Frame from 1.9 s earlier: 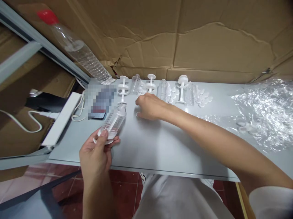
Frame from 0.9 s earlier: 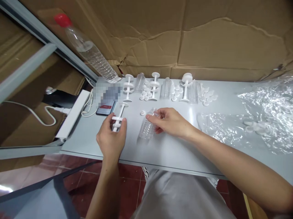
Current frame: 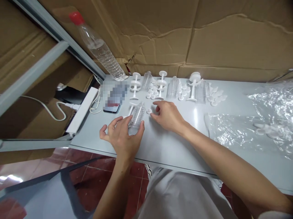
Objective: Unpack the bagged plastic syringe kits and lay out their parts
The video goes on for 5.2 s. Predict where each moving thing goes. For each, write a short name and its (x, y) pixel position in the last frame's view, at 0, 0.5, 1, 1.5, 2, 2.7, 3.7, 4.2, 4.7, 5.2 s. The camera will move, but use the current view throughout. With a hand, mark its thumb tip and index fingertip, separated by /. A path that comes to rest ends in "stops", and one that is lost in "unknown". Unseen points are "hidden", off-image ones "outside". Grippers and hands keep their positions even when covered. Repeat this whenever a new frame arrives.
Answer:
clear plastic bag: (243, 133) (243, 133) (243, 133) (243, 133) (233, 128) (224, 129) (239, 128) (223, 128) (219, 130) (214, 130)
white piping nozzle: hidden hidden hidden hidden hidden hidden hidden hidden (157, 108) (152, 113)
left hand: (140, 123)/(132, 118) (143, 120)/(133, 111) (146, 122)/(131, 108) (214, 137)/(206, 135) (200, 126)/(196, 121) (195, 123)/(188, 126) (199, 137)/(204, 126) (197, 131)/(200, 129) (158, 110)/(156, 109) (152, 114)/(152, 115)
right hand: (151, 113)/(151, 106) (150, 108)/(149, 111) (155, 115)/(151, 112) (251, 147)/(256, 139) (249, 138)/(255, 129) (257, 133)/(259, 125) outside (264, 127)/(263, 122) (246, 131)/(253, 120) (225, 126)/(221, 119)

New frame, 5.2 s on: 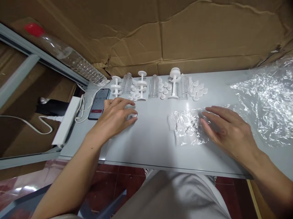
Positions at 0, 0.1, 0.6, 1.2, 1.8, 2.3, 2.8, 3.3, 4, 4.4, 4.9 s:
clear plastic bag: (195, 127) (194, 126) (197, 125) (197, 125) (194, 127) (194, 126) (192, 126) (195, 124) (196, 126) (197, 125) (210, 122)
white piping nozzle: hidden hidden hidden hidden (162, 121) (136, 123) (137, 118) stops
white piping nozzle: hidden hidden hidden hidden hidden hidden hidden hidden (183, 128) (160, 126) (139, 128)
white piping nozzle: hidden hidden hidden hidden hidden hidden hidden hidden hidden (165, 130) (150, 123)
left hand: (135, 117)/(135, 118) (134, 117)/(133, 117) (172, 125)/(173, 123) (179, 130)/(178, 128) (162, 127)/(165, 118) (136, 124)/(129, 134) (144, 125)/(140, 127) (181, 133)/(181, 126) (185, 134)/(185, 125) (162, 131)/(162, 124) (138, 129)/(137, 125)
right hand: (205, 122)/(201, 115) (203, 122)/(200, 115) (199, 121)/(197, 116) (198, 122)/(197, 117) (195, 123)/(196, 119) (195, 123)/(195, 119) (197, 124)/(196, 118) (193, 126)/(193, 119) (193, 126)/(193, 120) (194, 126)/(193, 119) (153, 123)/(151, 126)

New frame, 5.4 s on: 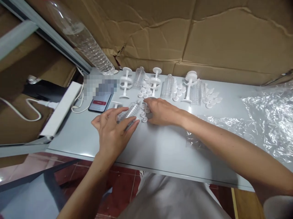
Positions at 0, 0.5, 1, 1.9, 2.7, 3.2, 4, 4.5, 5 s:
clear plastic bag: (220, 131) (220, 131) (220, 131) (216, 133) (241, 132) (217, 132) (220, 129) (217, 130) (214, 125)
white piping nozzle: (147, 110) (143, 110) (141, 112) hidden hidden hidden hidden hidden hidden
left hand: (137, 120)/(135, 120) (132, 124)/(130, 118) (126, 119)/(118, 106) (199, 136)/(189, 139) (199, 136)/(193, 129) (199, 140)/(201, 136) (200, 140)/(202, 122) (202, 138)/(204, 123) (198, 136)/(206, 119)
right hand: (152, 118)/(147, 111) (147, 115)/(145, 114) (147, 114)/(144, 114) (253, 148)/(256, 145) outside (239, 137)/(246, 135) (250, 130)/(235, 123) (237, 127)/(230, 123) (247, 128)/(234, 118)

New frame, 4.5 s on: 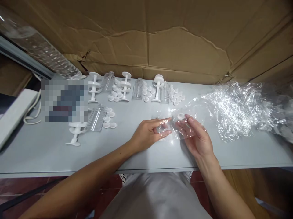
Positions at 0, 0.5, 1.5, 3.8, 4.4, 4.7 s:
clear plastic bag: (181, 123) (178, 120) (182, 121) (227, 100) hidden hidden
clear bag with nozzles: hidden hidden hidden (260, 114) (254, 111) (242, 127)
left hand: (169, 132)/(171, 119) (166, 131)/(170, 114) (169, 133)/(170, 128) (228, 133)/(234, 103) (226, 123)/(226, 100) (223, 119)/(224, 96)
right hand: (191, 118)/(188, 116) (197, 118)/(192, 111) (180, 119)/(181, 117) (257, 119)/(263, 123) (253, 119)/(255, 120) (245, 138)/(246, 139)

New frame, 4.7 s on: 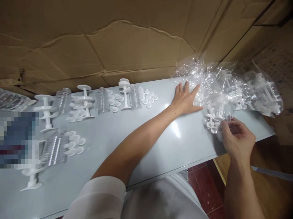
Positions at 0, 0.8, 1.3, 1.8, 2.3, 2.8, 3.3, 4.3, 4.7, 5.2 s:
clear bag with nozzles: (219, 113) (195, 136) (181, 126) (166, 129) (163, 137) (147, 135) (146, 138) (154, 140) (160, 142) (164, 141)
assembled plastic syringe: (220, 106) (195, 132) (183, 120) (165, 127) (162, 139) (148, 137) (147, 138) (153, 141) (157, 143) (155, 143)
left hand: (201, 109)/(198, 85) (211, 106)/(208, 90) (160, 151)/(167, 137) (150, 142)/(153, 139) (141, 136)/(136, 126) (128, 136)/(125, 127) (134, 150)/(136, 141) (146, 152)/(147, 142) (148, 152)/(148, 150) (135, 150)/(135, 156)
right hand: (223, 123)/(225, 123) (208, 144)/(208, 141) (188, 137)/(186, 126) (174, 139)/(167, 124) (155, 133)/(157, 132) (148, 148)/(144, 120) (149, 148)/(139, 119) (146, 156)/(144, 125) (150, 133)/(149, 131) (153, 125)/(155, 129)

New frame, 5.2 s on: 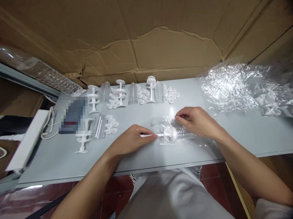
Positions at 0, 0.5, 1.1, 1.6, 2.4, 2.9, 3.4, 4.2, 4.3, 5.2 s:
clear bag with nozzles: (185, 132) (185, 134) (194, 133) (229, 103) (213, 117) stops
assembled plastic syringe: (176, 133) (176, 135) (150, 134) (154, 132) (162, 126) (154, 126) (159, 127) (153, 139) (151, 139) (149, 142)
left hand: (159, 136)/(157, 142) (156, 134)/(152, 142) (121, 146)/(120, 148) unknown
right hand: (176, 117)/(176, 122) (171, 124)/(169, 120) (193, 133)/(186, 118) (210, 104)/(223, 89) (178, 106)/(191, 123) (167, 109)/(179, 122) (173, 105)/(182, 123) (170, 120)/(182, 131) (168, 121)/(178, 132) (168, 123)/(181, 137)

